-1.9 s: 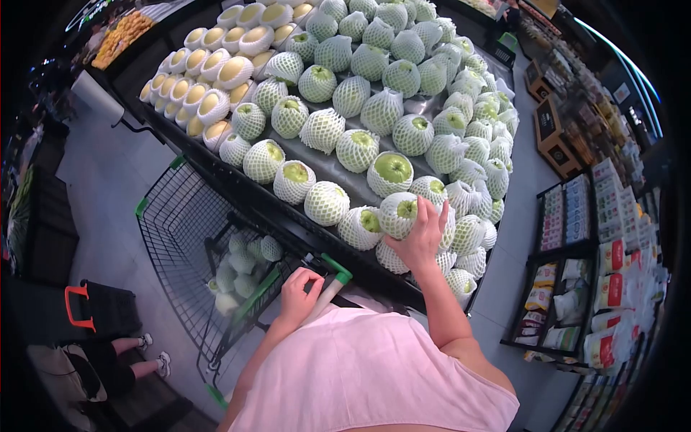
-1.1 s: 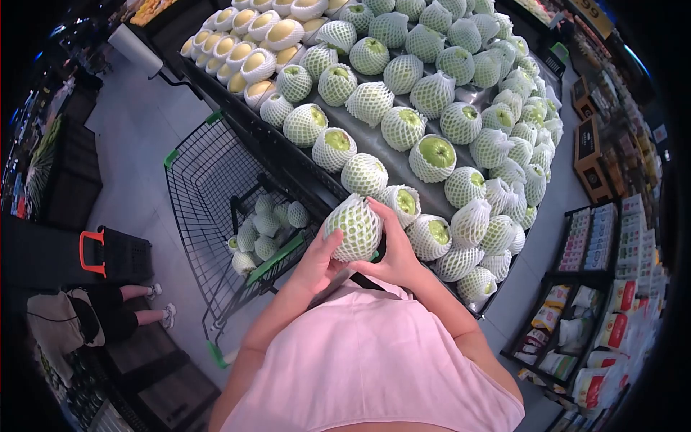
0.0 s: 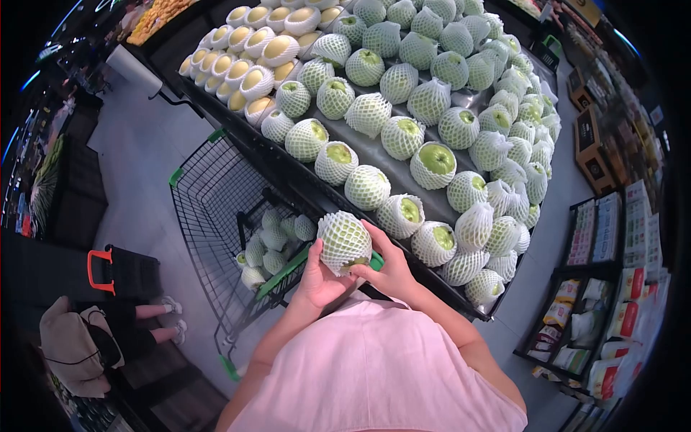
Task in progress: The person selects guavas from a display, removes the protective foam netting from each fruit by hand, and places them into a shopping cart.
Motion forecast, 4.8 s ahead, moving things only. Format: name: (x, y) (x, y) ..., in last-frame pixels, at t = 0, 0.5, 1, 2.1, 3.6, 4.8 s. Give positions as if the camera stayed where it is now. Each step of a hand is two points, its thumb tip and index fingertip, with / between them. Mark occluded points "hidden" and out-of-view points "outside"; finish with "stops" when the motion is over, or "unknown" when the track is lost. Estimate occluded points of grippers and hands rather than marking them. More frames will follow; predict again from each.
round green guava: (344, 242) (337, 242) (327, 241) (321, 248) (312, 253) (340, 247)
white foam net sleeve: (344, 240) (336, 242) (329, 245) (320, 242) (308, 252) (337, 247)
left hand: (314, 238)/(347, 229) (308, 249)/(335, 230) (344, 264)/(309, 220) (295, 237)/(325, 237) (335, 269)/(288, 240) (322, 267)/(295, 242)
right hand: (351, 272)/(362, 223) (349, 265)/(357, 225) (340, 279)/(351, 215) (340, 234)/(339, 250) (333, 271)/(333, 265) (338, 266)/(345, 225)

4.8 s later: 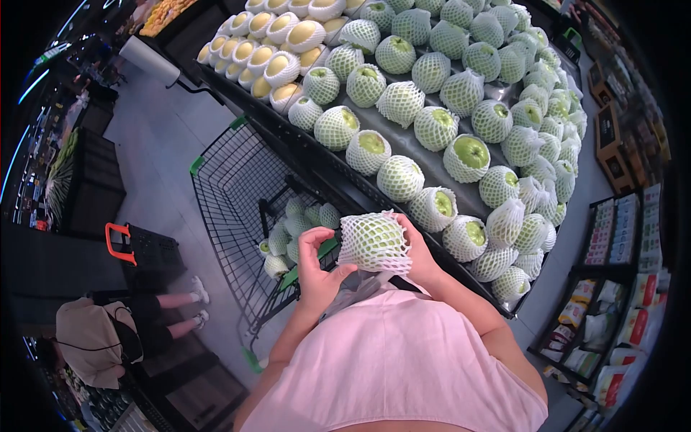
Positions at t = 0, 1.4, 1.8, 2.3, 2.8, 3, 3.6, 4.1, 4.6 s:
round green guava: (377, 242) (419, 237) (416, 241) (377, 243) (352, 257) (331, 246) (320, 242) (306, 240) (323, 234)
white foam net sleeve: (374, 242) (323, 230) (311, 218) (333, 213) (331, 209) (375, 236) (377, 233) (386, 222) (381, 230)
left hand: (358, 263)/(330, 236) (283, 231)/(282, 232) (297, 233)/(302, 225) (375, 280)/(336, 227) (376, 279)/(333, 233) (310, 267)/(331, 226) (299, 271)/(323, 222) (322, 270)/(305, 217) (347, 259)/(324, 222)
right hand: (374, 261)/(380, 218) (461, 235)/(404, 219) (458, 232)/(385, 225) (377, 273)/(392, 207) (362, 291)/(367, 225) (386, 248)/(392, 204) (392, 235)/(386, 222) (407, 225)/(402, 212) (395, 256)/(386, 235)

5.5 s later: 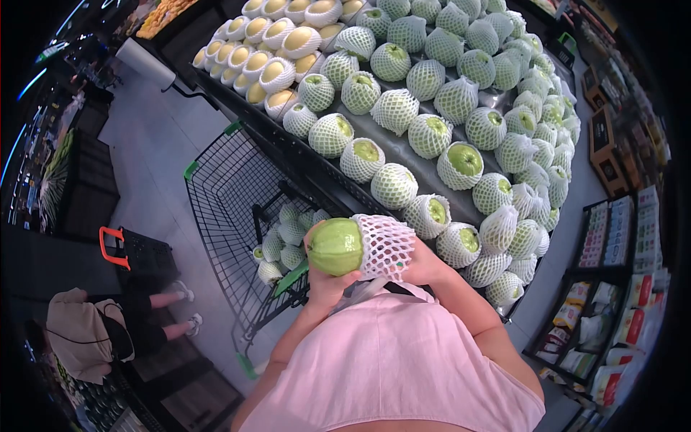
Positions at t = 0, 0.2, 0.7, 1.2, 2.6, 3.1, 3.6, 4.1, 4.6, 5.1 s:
round green guava: (336, 246) (341, 247) (367, 248) (381, 269) (364, 263) (348, 248) (322, 226) (321, 226) (327, 232) (314, 217)
white foam net sleeve: (384, 246) (385, 242) (391, 227) (379, 235) (370, 244) (344, 246) (321, 209) (322, 208) (328, 231) (314, 215)
left hand: (360, 275)/(324, 227) (374, 274)/(320, 225) (380, 272)/(348, 232) (343, 243)/(370, 243) (377, 298)/(338, 237) (369, 275)/(320, 241) (293, 251)/(320, 208) (314, 260)/(318, 210) (354, 266)/(299, 208) (333, 254)/(288, 207)
right hand: (379, 272)/(366, 233) (383, 272)/(365, 237) (371, 275)/(368, 224) (411, 287)/(368, 240) (377, 292)/(363, 246) (358, 277)/(345, 274) (348, 243)/(354, 200) (354, 229)/(360, 217) (361, 234)/(366, 226) (357, 237)/(352, 222)

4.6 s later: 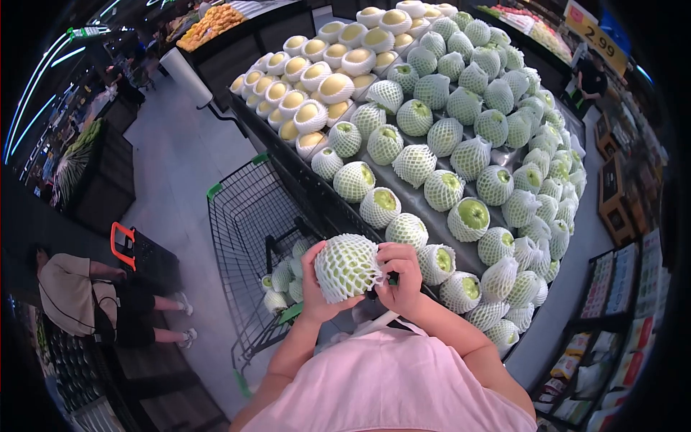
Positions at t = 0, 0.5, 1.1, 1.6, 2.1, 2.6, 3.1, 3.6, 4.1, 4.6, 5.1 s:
round green guava: (345, 267) (335, 253) (346, 262) (343, 259) (339, 256) (355, 264) (362, 267) (336, 254) (342, 252) (339, 252) (362, 270)
white foam net sleeve: (347, 266) (335, 251) (342, 261) (340, 261) (336, 256) (358, 261) (363, 263) (333, 253) (339, 251) (337, 252) (365, 272)
left hand: (365, 299)/(323, 243) (349, 286)/(312, 241) (315, 254)/(354, 248) (314, 270)/(338, 255) (325, 274)/(330, 249) (370, 291)/(323, 240) (378, 297)/(346, 244) (301, 259)/(336, 236) (308, 261)/(335, 239) (340, 270)/(325, 239) (383, 301)/(334, 247)
right hand: (375, 272)/(381, 264) (370, 275)/(368, 261) (355, 293)/(358, 232) (350, 287)/(368, 244) (356, 286)/(362, 277) (357, 285)/(360, 246) (380, 276)/(362, 247) (366, 270)/(366, 258) (355, 277)/(370, 245) (363, 292)/(382, 229) (353, 302)/(382, 246)

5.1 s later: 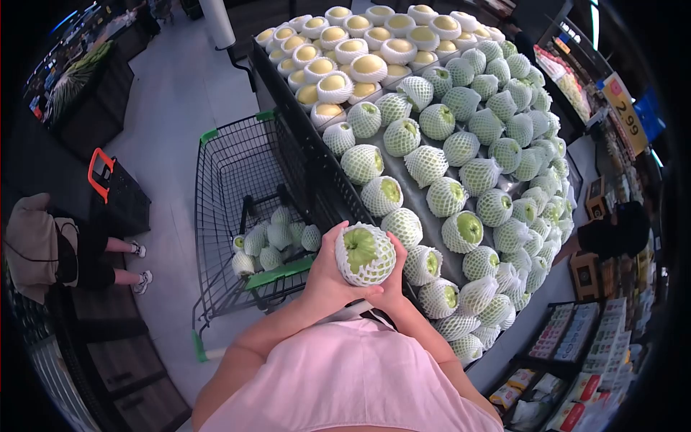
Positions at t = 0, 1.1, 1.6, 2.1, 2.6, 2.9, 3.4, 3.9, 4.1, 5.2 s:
round green guava: (365, 255) (282, 267) (285, 271) (276, 231) (295, 245) (296, 245) (305, 251) (318, 260) (327, 267) (327, 267)
white foam net sleeve: (367, 257) (283, 267) (285, 271) (276, 231) (295, 245) (296, 245) (305, 251) (318, 260) (327, 267) (327, 267)
oblong guava in foam net: (477, 295) (477, 295) (477, 295) (477, 295) (477, 295) (477, 295) (477, 295) (480, 292) (478, 290) (432, 304)
left hand: (382, 291)/(344, 225) (293, 293)/(261, 263) (286, 292)/(278, 252) (285, 228)/(281, 227) (304, 253)/(282, 242) (305, 251)/(280, 242) (295, 247)/(286, 239) (349, 273)/(344, 284) (392, 297)/(385, 301) (425, 330)/(436, 286)
right hand: (346, 285)/(387, 235) (311, 276)/(272, 261) (276, 297)/(285, 260) (314, 257)/(329, 240) (312, 262)/(322, 254) (312, 263)/(321, 256) (334, 262)/(341, 252) (466, 301)/(500, 297) (466, 300)/(497, 292) (450, 322)/(436, 288)

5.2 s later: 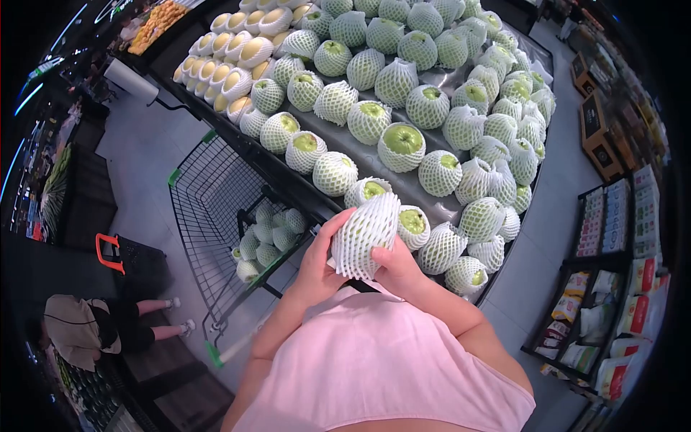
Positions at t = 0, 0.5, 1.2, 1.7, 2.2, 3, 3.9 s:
oblong guava in foam net: (365, 237) (350, 248) (344, 244) (340, 243) (335, 239) (376, 245) (384, 238)
left hand: (366, 270)/(348, 215) (357, 277)/(347, 216) (308, 241)/(354, 231) (341, 270)/(354, 239) (363, 274)/(342, 231) (367, 267)/(343, 236) (382, 282)/(351, 231)
right hand: (372, 251)/(360, 218) (351, 277)/(356, 218) (366, 265)/(366, 240) (378, 250)/(374, 240) (371, 268)/(380, 235) (367, 276)/(367, 221) (387, 255)/(376, 222)

